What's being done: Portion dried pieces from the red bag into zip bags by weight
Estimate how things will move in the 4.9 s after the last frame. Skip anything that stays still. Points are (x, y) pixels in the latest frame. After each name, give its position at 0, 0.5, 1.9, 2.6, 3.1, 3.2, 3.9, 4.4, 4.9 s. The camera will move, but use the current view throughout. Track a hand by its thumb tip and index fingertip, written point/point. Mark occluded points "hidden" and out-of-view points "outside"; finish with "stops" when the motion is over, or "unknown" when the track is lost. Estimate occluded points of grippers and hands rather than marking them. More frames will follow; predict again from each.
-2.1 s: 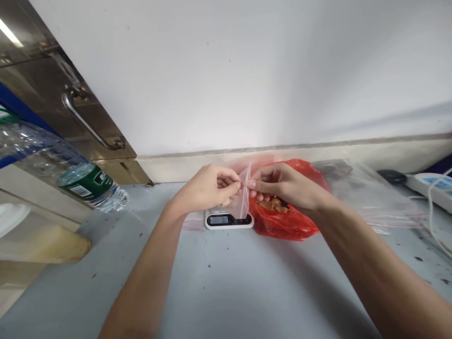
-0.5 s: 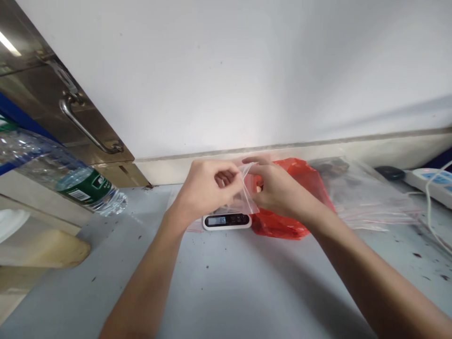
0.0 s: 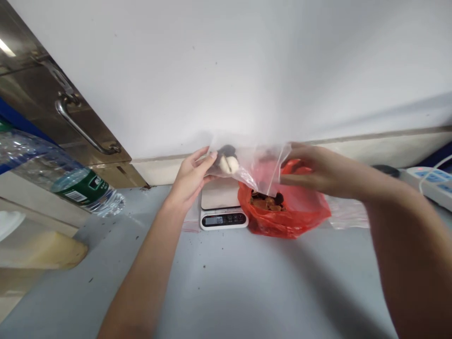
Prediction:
clear zip bag: (249, 168) (269, 170) (167, 206) (176, 212) (184, 214) stops
clear zip bag: (350, 209) (350, 209) (350, 209) (350, 209) (350, 209) (350, 209) (363, 186) (336, 178) (242, 183)
left hand: (221, 151)/(219, 151) (254, 148)/(260, 152) (175, 195)/(164, 195) (191, 196)/(194, 185) (191, 187)/(200, 181) (198, 177)/(206, 176) (265, 209)/(283, 195) (260, 154)/(256, 144) (219, 156)/(213, 158)
right hand: (266, 182)/(262, 175) (295, 181)/(318, 187) (172, 228)/(173, 228) (187, 240)/(179, 240) (236, 212)/(230, 224) (263, 193)/(255, 203) (353, 174)/(335, 172) (343, 152)/(335, 128) (259, 181)/(276, 194)

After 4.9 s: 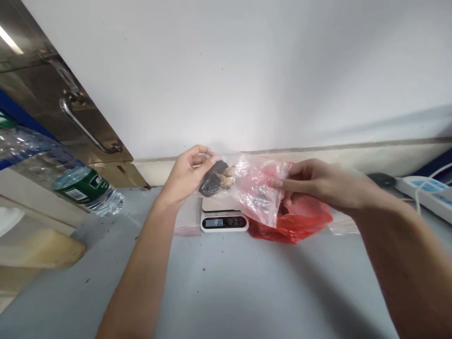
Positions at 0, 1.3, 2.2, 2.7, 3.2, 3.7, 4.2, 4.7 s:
clear zip bag: (246, 186) (231, 202) (236, 199) (251, 162) (282, 172) (293, 160) (267, 163) (212, 179)
left hand: (222, 159)/(216, 160) (232, 198)/(234, 210) (233, 186)/(229, 197) (222, 156)/(218, 146) (263, 154)/(263, 152) (271, 148)/(270, 144) (245, 143)/(238, 153) (193, 158)/(187, 175)
right hand: (263, 185)/(278, 198) (242, 195)/(249, 204) (248, 188)/(244, 198) (257, 178)/(255, 147) unknown

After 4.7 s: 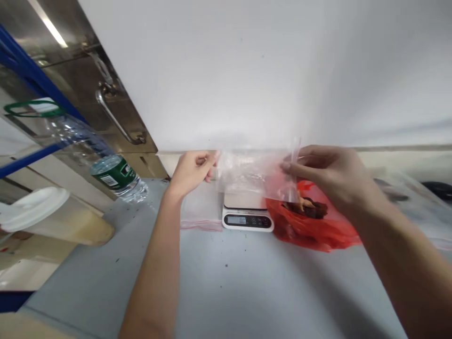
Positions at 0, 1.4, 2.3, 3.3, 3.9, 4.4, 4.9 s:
clear zip bag: (256, 173) (208, 209) (209, 202) stops
clear zip bag: (410, 205) (410, 205) (410, 205) hidden (353, 194) (279, 184) (273, 189)
left hand: (222, 151)/(214, 169) (217, 194)/(218, 188) (290, 172)/(292, 179) (315, 203)/(322, 208) (314, 157)/(291, 170) (246, 164)/(244, 155) (279, 198)/(272, 201)
right hand: (273, 163)/(289, 169) (239, 240)/(221, 236) (366, 181)/(355, 183) unknown

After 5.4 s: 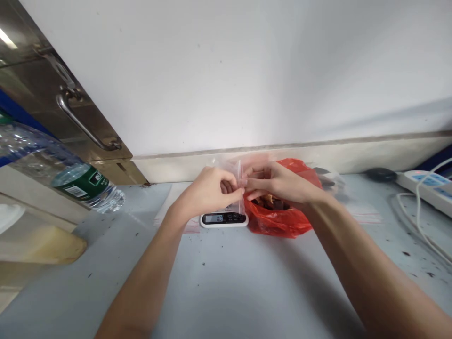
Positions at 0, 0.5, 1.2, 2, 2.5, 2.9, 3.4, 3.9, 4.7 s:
clear zip bag: (232, 184) (230, 185) (232, 184) (250, 164) (276, 164) (287, 154) (267, 145) (258, 171) (172, 206)
left hand: (238, 193)/(235, 203) (236, 194)/(236, 204) (226, 185)/(223, 194) (218, 153)/(216, 144) (257, 148)/(253, 146) (260, 137)/(264, 135) (245, 151)/(236, 135) (243, 151)/(231, 161) (170, 186)/(166, 180)
right hand: (234, 193)/(246, 190) (239, 194)/(251, 183) (256, 183)/(263, 178) (253, 183)/(248, 135) unknown

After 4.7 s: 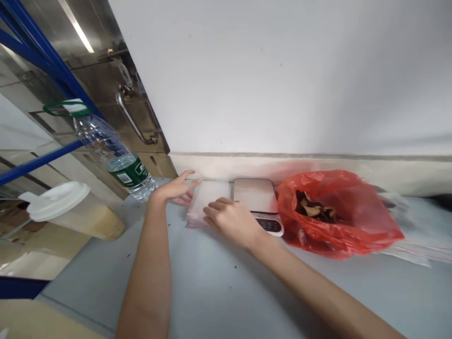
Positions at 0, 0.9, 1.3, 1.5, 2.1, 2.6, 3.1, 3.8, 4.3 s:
clear zip bag: (206, 202) (213, 208) (215, 202) stops
clear zip bag: (413, 226) (413, 226) (413, 226) (413, 226) (413, 226) (436, 210) outside (309, 184) (293, 195)
red plastic bag of dried pieces: (333, 213) (333, 213) (333, 213) (338, 210) (341, 212) (348, 211) (341, 215) stops
left hand: (205, 182)/(199, 176) (226, 199)/(225, 183) (279, 183)/(280, 187) (314, 214)/(313, 206) (342, 235)/(325, 212) (357, 234)/(341, 216) (340, 178)/(328, 167) (258, 156)/(256, 145) (299, 204)/(290, 214)
right hand: (209, 216)/(210, 220) (234, 236)/(227, 245) (313, 201)/(332, 214) (319, 197)/(325, 211) (363, 182)/(348, 187) (396, 197)/(395, 198) (444, 144)/(443, 163) (324, 198)/(348, 206) (296, 200)/(308, 201)

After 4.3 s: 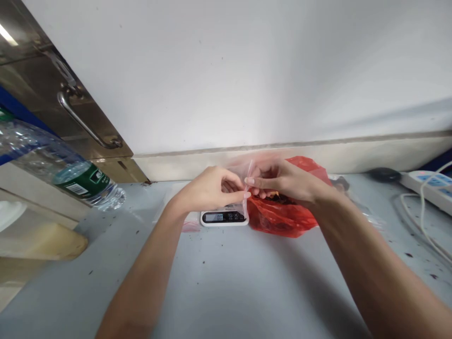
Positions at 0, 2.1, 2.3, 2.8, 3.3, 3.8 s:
clear zip bag: (237, 188) (295, 152) (270, 167) (247, 174) (187, 168) (176, 206)
left hand: (249, 196)/(244, 206) (263, 134)/(266, 135) (241, 142)/(241, 141) (220, 138)/(215, 163) (176, 165)/(170, 174) (177, 198)/(167, 192)
right hand: (239, 193)/(255, 192) (303, 184)/(290, 169) (289, 165)/(300, 172) (261, 166)/(278, 171) (210, 167)/(210, 165) (180, 229)/(177, 234)

